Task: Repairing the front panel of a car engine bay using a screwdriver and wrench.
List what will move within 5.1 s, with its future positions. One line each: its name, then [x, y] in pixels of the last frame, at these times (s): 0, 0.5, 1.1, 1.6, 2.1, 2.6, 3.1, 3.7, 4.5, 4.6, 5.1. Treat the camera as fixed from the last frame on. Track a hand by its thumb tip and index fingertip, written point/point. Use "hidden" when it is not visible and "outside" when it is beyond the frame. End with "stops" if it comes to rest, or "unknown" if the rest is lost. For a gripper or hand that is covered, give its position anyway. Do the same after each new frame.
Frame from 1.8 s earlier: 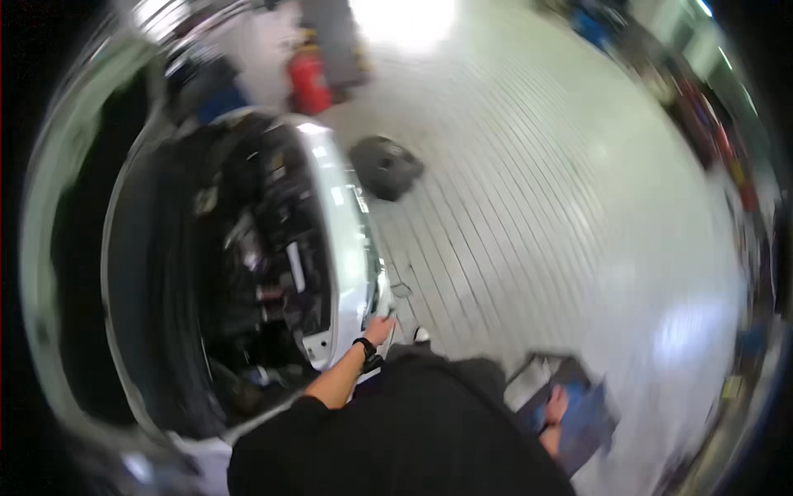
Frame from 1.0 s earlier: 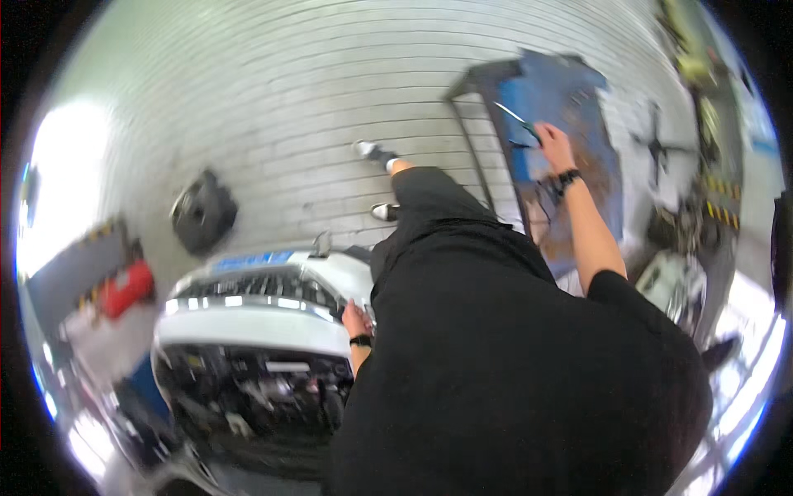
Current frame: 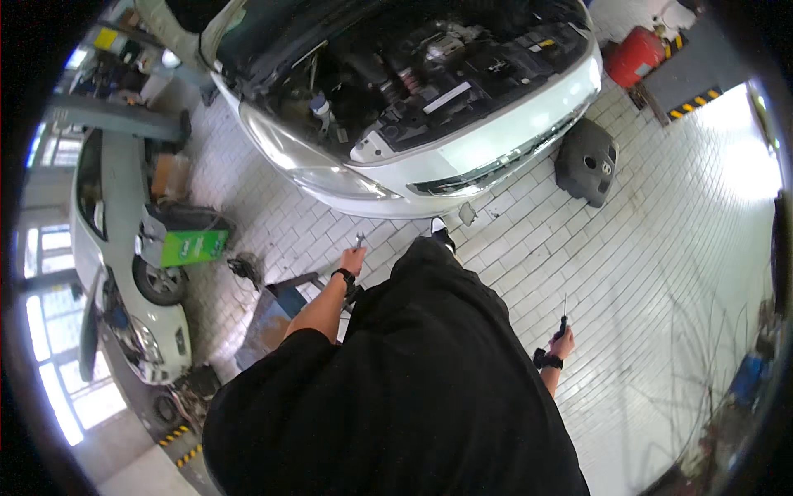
green-handled screwdriver: [564, 321] [576, 192] [471, 120] [466, 118] [469, 117] [464, 117] [454, 111] [444, 106] [434, 105] [432, 102] [435, 119]
silver wrench: [359, 242] [374, 174] [353, 243] [382, 222] [373, 225] [379, 221] [382, 214] [388, 186] [382, 145] [373, 151] [364, 173]
left hand: [367, 248]/[364, 258] [381, 178]/[381, 193] [363, 240]/[366, 253] [390, 220]/[397, 232] [381, 224]/[386, 237] [387, 220]/[392, 233] [390, 215]/[397, 229] [400, 185]/[395, 189] [406, 154]/[404, 145] [395, 156]/[394, 149] [375, 177]/[355, 165]
right hand: [571, 325]/[561, 329] [585, 193]/[581, 197] [477, 117]/[480, 111] [471, 120]/[470, 111] [476, 115]/[477, 107] [465, 114]/[470, 107] [454, 107]/[460, 100] [450, 105]/[447, 97] [441, 103]/[440, 94] [439, 102]/[438, 93] [444, 118]/[443, 110]

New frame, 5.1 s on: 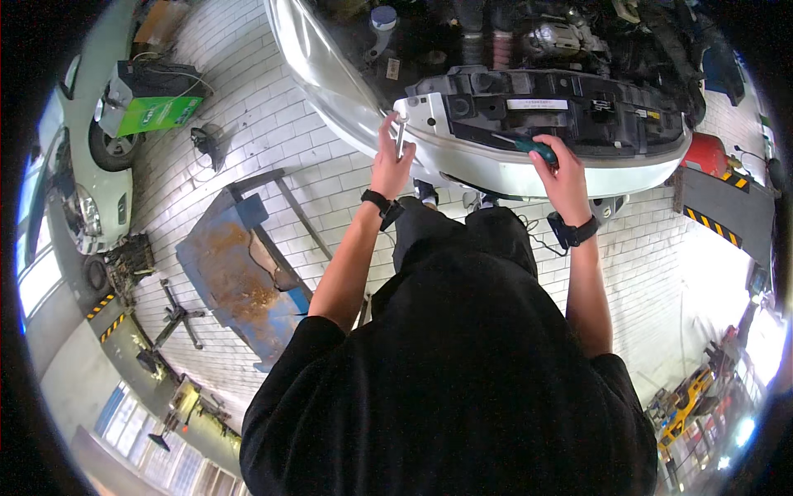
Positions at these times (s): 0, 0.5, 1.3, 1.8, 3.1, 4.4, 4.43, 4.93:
green-handled screwdriver: [525, 145] [528, 179] [517, 233] [508, 246] [645, 299] [506, 151] stops
silver wrench: [400, 136] [438, 159] [487, 191] [535, 227] [658, 287] [610, 118] [608, 116] [599, 106]
left hand: [411, 147]/[393, 120] [438, 166]/[436, 172] [487, 237]/[500, 208] [506, 254]/[518, 245] [645, 314]/[643, 310] [520, 153]/[517, 167] [519, 154]/[515, 167] [520, 161]/[515, 173]
right hand: [536, 153]/[540, 141] [538, 190]/[545, 176] [524, 246]/[531, 230] [555, 276]/[561, 266] [630, 306]/[625, 304] [616, 121]/[610, 114] [615, 121]/[609, 114] [599, 115]/[595, 108]

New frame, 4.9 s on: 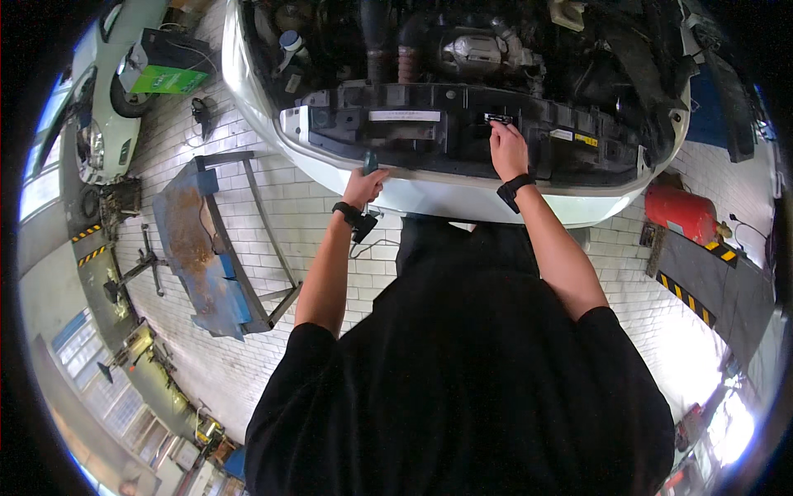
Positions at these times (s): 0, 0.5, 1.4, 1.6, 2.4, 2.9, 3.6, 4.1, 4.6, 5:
silver wrench: [497, 123] [494, 125] [500, 127] [494, 123] [479, 125] [477, 125] [489, 126] [483, 129] [480, 127] [491, 127]
right hand: [495, 132]/[492, 125] [491, 125]/[491, 119] [495, 124]/[493, 121] [488, 121]/[486, 118] [478, 123]/[477, 118] [475, 122]/[475, 119] [484, 123]/[484, 119] [480, 125]/[478, 121] [477, 123]/[477, 116] [489, 124]/[488, 118]

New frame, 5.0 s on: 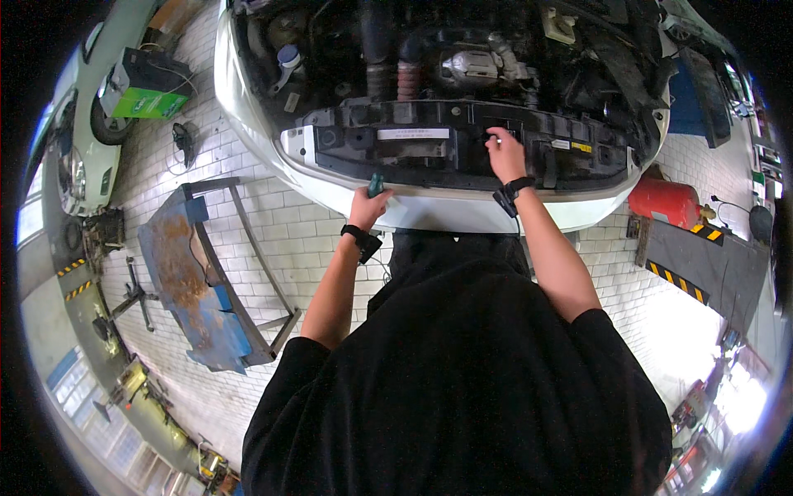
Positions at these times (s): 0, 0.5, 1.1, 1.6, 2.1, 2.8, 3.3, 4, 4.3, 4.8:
right hand: [494, 137]/[492, 131] [498, 139]/[495, 134] [497, 146]/[493, 142] [489, 144]/[486, 140] [480, 144]/[478, 142] [494, 138]/[495, 136] [497, 135]/[495, 132] [496, 131]/[493, 131] [494, 133]/[491, 133] [479, 136]/[481, 133]

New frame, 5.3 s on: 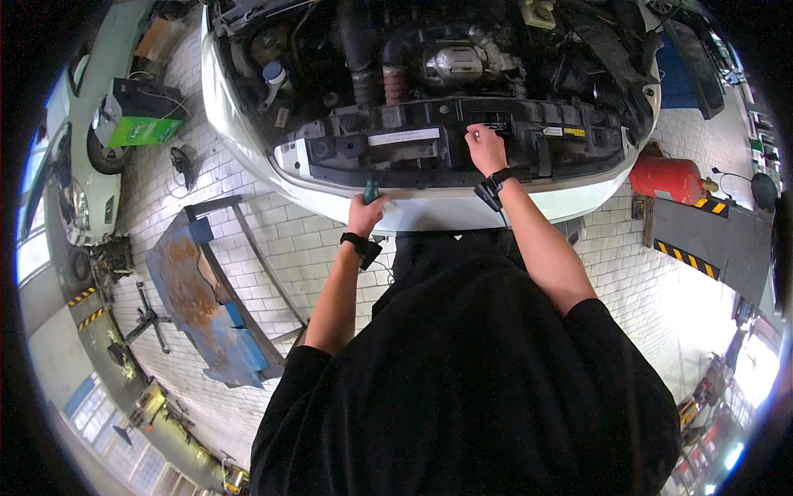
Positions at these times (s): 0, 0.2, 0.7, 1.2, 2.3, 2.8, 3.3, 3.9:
silver wrench: [475, 134] [499, 133] [503, 133] [524, 143] stops
right hand: [469, 132]/[471, 129] [486, 127]/[482, 127] [525, 134]/[515, 135] [525, 133]/[517, 134] [517, 131]/[513, 132] stops

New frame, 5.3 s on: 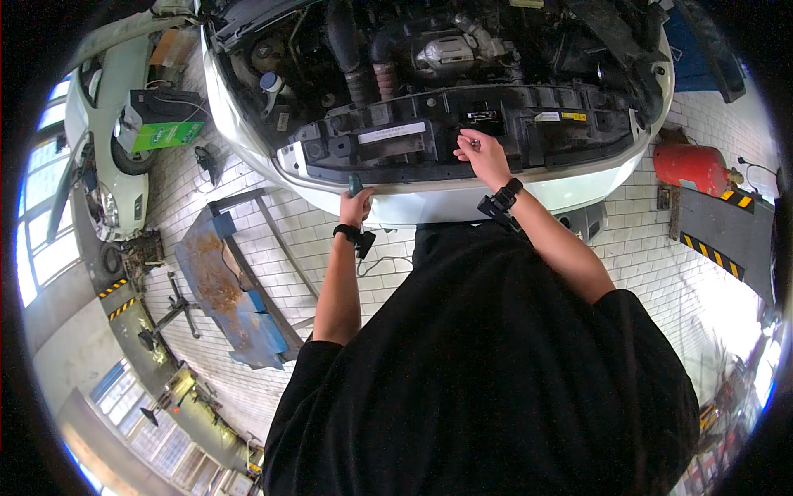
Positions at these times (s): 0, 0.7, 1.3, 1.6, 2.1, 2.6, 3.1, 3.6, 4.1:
green-handled screwdriver: [354, 186] [355, 185] [356, 186] [356, 186] [357, 186] [361, 184] [362, 182] [348, 181] [360, 227]
silver wrench: [471, 143] [471, 137] [480, 118] [457, 122] [459, 123] [463, 120] [480, 126] [548, 189] [615, 254]
left hand: [372, 188]/[362, 200] [372, 188]/[362, 200] [372, 189]/[363, 199] [373, 189]/[364, 199] [375, 188]/[367, 198] [377, 186]/[368, 199] [378, 185]/[373, 196] [367, 180]/[360, 193] [366, 229]/[363, 237]
right hand: [461, 139]/[461, 132] [462, 134]/[461, 127] [468, 115]/[464, 118] [449, 123]/[452, 124] [451, 120]/[452, 121] [455, 116]/[456, 118] [469, 123]/[467, 128] [547, 184]/[537, 178] [599, 256]/[600, 250]

